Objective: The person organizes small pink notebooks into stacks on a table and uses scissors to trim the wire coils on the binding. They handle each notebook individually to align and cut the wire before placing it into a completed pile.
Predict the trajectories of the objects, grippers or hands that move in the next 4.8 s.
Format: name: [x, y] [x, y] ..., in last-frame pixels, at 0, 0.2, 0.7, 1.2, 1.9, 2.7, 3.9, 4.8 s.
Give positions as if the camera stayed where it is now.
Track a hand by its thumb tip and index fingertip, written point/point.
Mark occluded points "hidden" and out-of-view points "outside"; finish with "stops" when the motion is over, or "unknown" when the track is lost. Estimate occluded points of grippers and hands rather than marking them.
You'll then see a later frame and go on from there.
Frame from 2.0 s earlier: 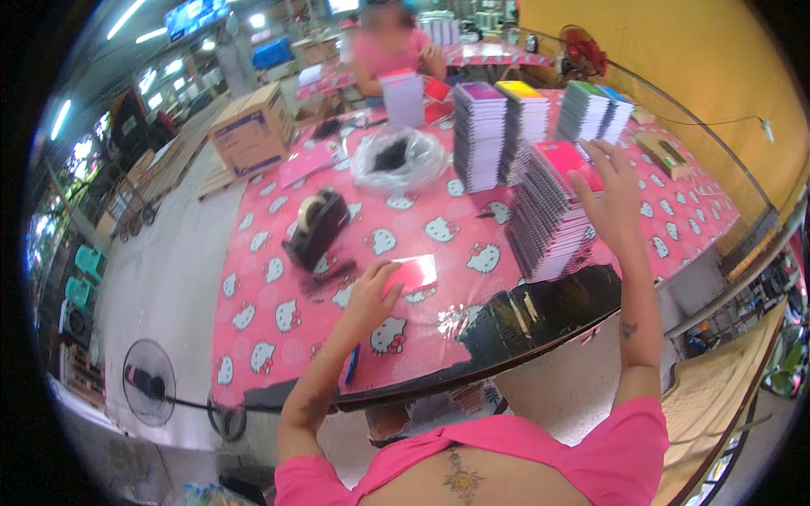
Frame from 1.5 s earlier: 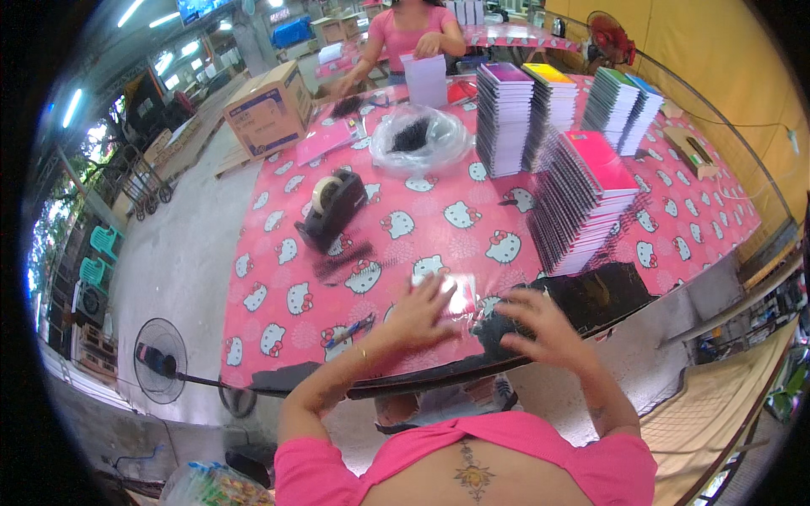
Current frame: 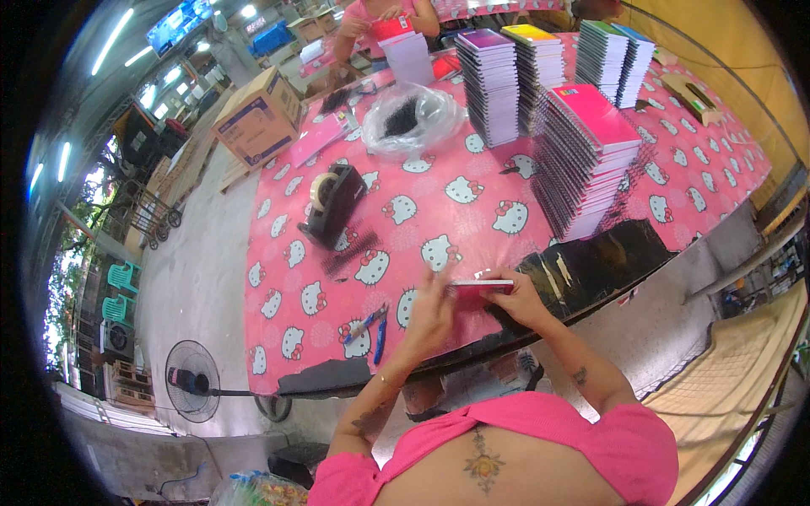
pink spiral notebook: [480, 288] [474, 288] [473, 287] [478, 296] [490, 295] [496, 294] [487, 308] [477, 295]
black binding coil: hidden hidden [426, 291] [427, 295] [446, 283] [451, 279] [409, 271] [460, 280]
left hand: [445, 291]/[446, 263] [407, 273]/[392, 256] [430, 290]/[428, 285] [432, 295]/[428, 282] [457, 290]/[446, 272] [457, 290]/[456, 275] [482, 340]/[457, 280] [500, 359]/[485, 304]
right hand: [483, 294]/[480, 281] [482, 295]/[479, 281] [483, 294]/[480, 281] [486, 297]/[483, 285] [497, 299]/[492, 284] [499, 300]/[493, 281] [480, 316]/[476, 295] [489, 302]/[484, 283]

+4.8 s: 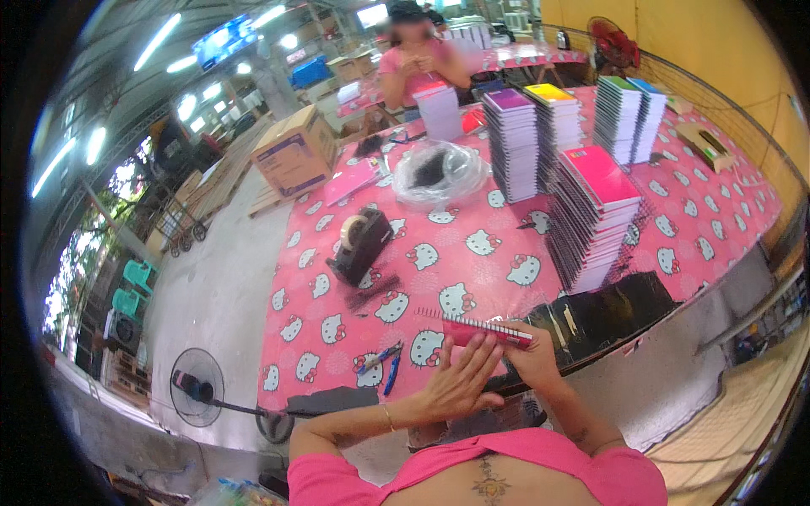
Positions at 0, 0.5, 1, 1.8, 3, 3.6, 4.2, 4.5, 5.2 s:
pink spiral notebook: [485, 338] [483, 337] [485, 333] [497, 333] [603, 173] [598, 168] [597, 164] [605, 165] [564, 190]
black binding coil: [471, 324] [490, 333] [496, 327] [507, 319] hidden hidden hidden hidden hidden
stack of pink spiral notebooks: [589, 228] [589, 228] [589, 228] [589, 228] [589, 228] [584, 223] [583, 217] [589, 221] [552, 243]
left hand: [502, 398]/[492, 347] [481, 351]/[480, 319] [492, 336]/[490, 321] [493, 335]/[496, 321] [570, 181]/[581, 159] [545, 284]/[537, 273] [506, 339]/[485, 318] [439, 352]/[412, 336] [478, 357]/[468, 329]
right hand: [496, 345]/[493, 328] [493, 349]/[481, 333] [491, 346]/[483, 329] [513, 330]/[511, 327] [646, 179]/[635, 160] [604, 229]/[584, 242] [593, 213]/[578, 225] [595, 215]/[581, 225] [574, 240]/[562, 246]

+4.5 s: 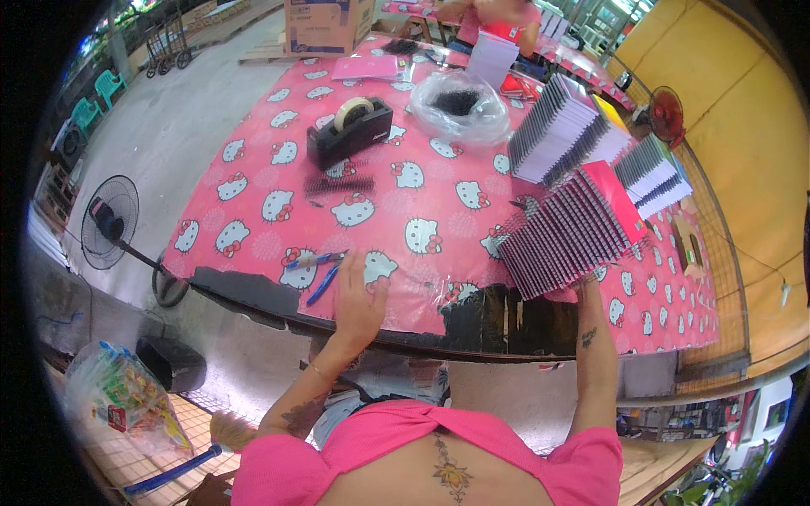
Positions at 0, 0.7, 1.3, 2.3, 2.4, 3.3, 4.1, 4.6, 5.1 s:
pink spiral notebook: [615, 200] [565, 193] [601, 220] stops
stack of pink spiral notebooks: [568, 234] [523, 231] [557, 244] stops
blue-handled wire cutters: [320, 271] [320, 271] [355, 218] [535, 217] [532, 217] [526, 222] [523, 232] stops
left hand: [384, 282]/[362, 252] [419, 305]/[423, 272] [351, 225]/[360, 230] [538, 197]/[544, 216] [538, 197]/[544, 214] [535, 203]/[539, 218] [534, 215]/[539, 228] [527, 221]/[531, 234] [531, 220]/[531, 235]
right hand: [577, 232]/[558, 233] [549, 242]/[533, 241] [656, 150]/[640, 139] [544, 161]/[546, 158] [543, 161]/[545, 158] [539, 170]/[537, 164] [527, 183]/[550, 174] [526, 191]/[544, 179] [525, 187]/[543, 178]

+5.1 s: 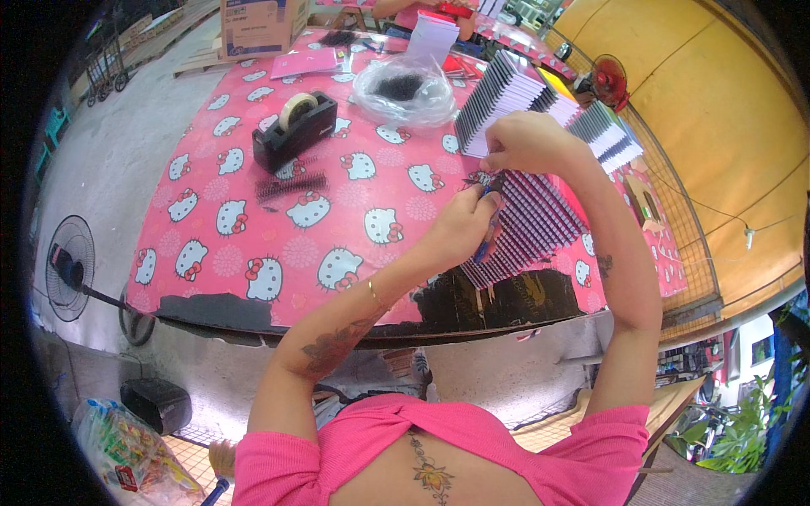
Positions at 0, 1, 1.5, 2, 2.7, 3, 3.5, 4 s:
blue-handled wire cutters: [489, 215] [494, 220] [339, 254] [352, 261] stops
left hand: [498, 198]/[499, 213] [495, 211]/[502, 220] [403, 262]/[399, 246] [395, 286]/[404, 295] [393, 306]/[395, 312] [382, 294]/[382, 302] [382, 290]/[386, 293] [383, 282]/[388, 287]
right hand: [488, 165]/[505, 155] [509, 111]/[505, 120] [478, 280]/[472, 278] [538, 348]/[543, 340] [419, 282]/[423, 280] [421, 315]/[404, 310] [489, 357]/[463, 337] [380, 319]/[376, 311]

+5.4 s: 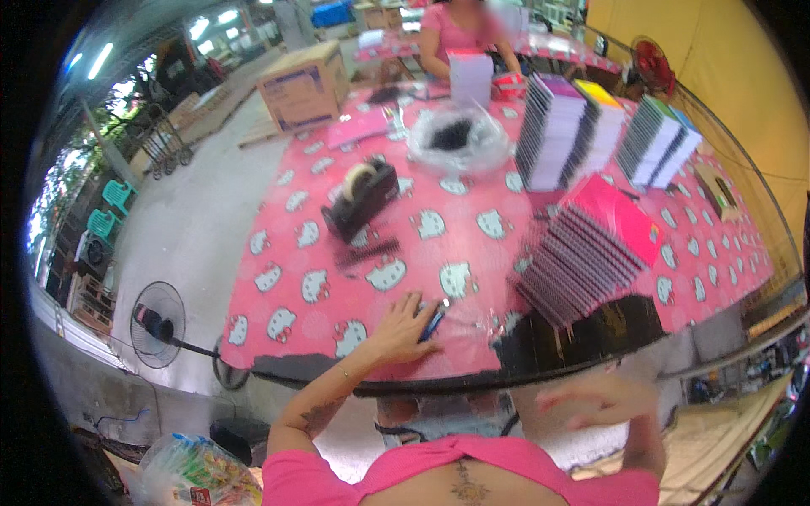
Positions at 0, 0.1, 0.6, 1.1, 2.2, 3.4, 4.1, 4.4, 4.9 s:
blue-handled wire cutters: [433, 321] [431, 313] [533, 263] [543, 264] [538, 267] [538, 280] [534, 276] [532, 277] [536, 283]
left hand: [434, 332]/[434, 297] [434, 331]/[431, 298] [547, 262]/[550, 253] [553, 245]/[556, 254] [548, 247]/[554, 258] [545, 264]/[551, 273] [546, 262]/[548, 269] [541, 261]/[544, 273] [544, 267]/[546, 281]
right hand: [570, 430]/[544, 401] [599, 406]/[580, 350] [532, 216]/[532, 203] [546, 204]/[544, 195] [538, 206]/[550, 193] [521, 209]/[532, 200] [537, 213]/[536, 204] [525, 213]/[529, 205] [536, 216]/[534, 210]

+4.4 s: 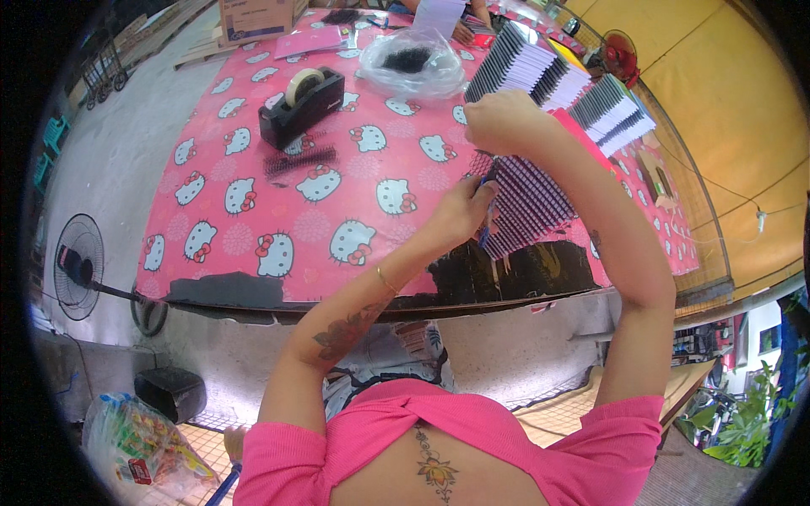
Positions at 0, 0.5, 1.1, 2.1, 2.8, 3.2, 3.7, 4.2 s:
blue-handled wire cutters: [486, 196] [490, 202] [483, 207] [475, 214] [475, 215] stops
left hand: [493, 183]/[492, 198] [496, 190]/[493, 206] [487, 194]/[489, 205] [481, 198]/[483, 212] [481, 200]/[482, 213] [481, 208]/[482, 220] [482, 205]/[481, 215] [475, 202]/[474, 216]
right hand: [483, 133]/[486, 128] [492, 141]/[489, 136] [481, 148]/[480, 143] [480, 155]/[477, 154] [479, 166]/[477, 162] [472, 164]/[470, 161] [479, 176]/[474, 168] [475, 172]/[469, 166]

